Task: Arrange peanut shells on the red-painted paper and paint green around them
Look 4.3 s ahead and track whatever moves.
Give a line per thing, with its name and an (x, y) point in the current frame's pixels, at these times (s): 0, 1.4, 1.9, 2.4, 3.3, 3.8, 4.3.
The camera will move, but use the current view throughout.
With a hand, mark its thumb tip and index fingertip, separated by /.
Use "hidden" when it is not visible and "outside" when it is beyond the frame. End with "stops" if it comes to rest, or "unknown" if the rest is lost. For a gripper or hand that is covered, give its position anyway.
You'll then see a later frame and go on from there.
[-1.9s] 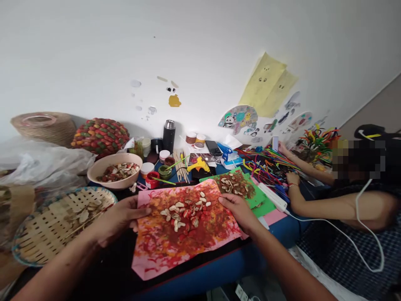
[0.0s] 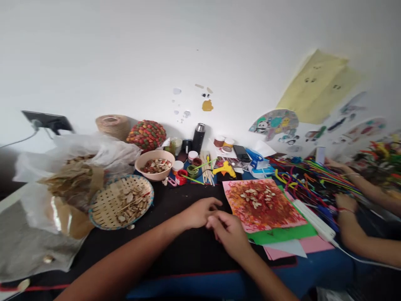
pink paper painted red: (262, 204) (262, 204) (262, 204) (258, 204) (206, 206) (197, 203) hidden
green paper with brownish paint: (266, 234) (266, 234) (266, 234) (266, 234) (200, 235) (194, 230) (194, 230)
bunch of peanut shells: (259, 197) (259, 197) (259, 197) (259, 197) (208, 197) (200, 195) hidden
left hand: (221, 217)/(222, 209) (177, 204)/(177, 205) (223, 215)/(218, 217) (236, 201)/(228, 208) (183, 210)/(167, 215) (176, 200)/(168, 204) unknown
right hand: (208, 215)/(208, 229) (205, 213)/(203, 232) (216, 221)/(211, 242) (214, 227)/(208, 248) (208, 237)/(204, 260) (224, 222)/(220, 241) (239, 202)/(238, 208)

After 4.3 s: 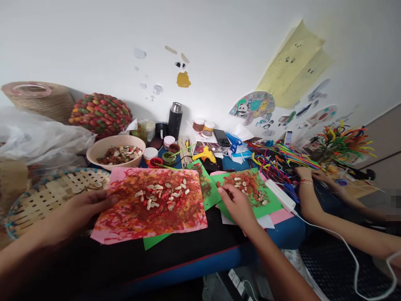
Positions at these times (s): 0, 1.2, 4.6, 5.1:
right hand: (219, 189)/(218, 194) (210, 192)/(212, 196) (186, 195)/(182, 195) (166, 168)/(168, 164)

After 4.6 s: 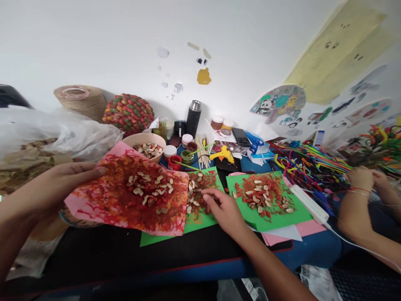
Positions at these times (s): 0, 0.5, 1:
right hand: (204, 195)/(200, 194) (185, 166)/(187, 163) (192, 163)/(189, 168)

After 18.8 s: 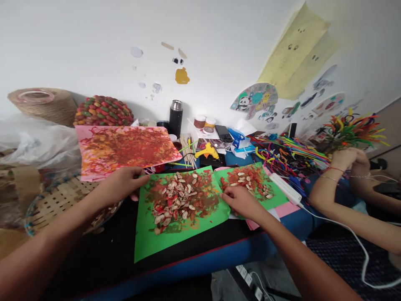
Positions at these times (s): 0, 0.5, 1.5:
green paper with brownish paint: (180, 209) (198, 203) (245, 186)
bunch of peanut shells: (175, 201) (194, 194) (240, 180)
left hand: (155, 179)/(141, 185) (174, 171)/(162, 175) (224, 159)/(220, 158)
right hand: (220, 195)/(226, 202) (233, 189)/(244, 197) (274, 180)/(279, 188)

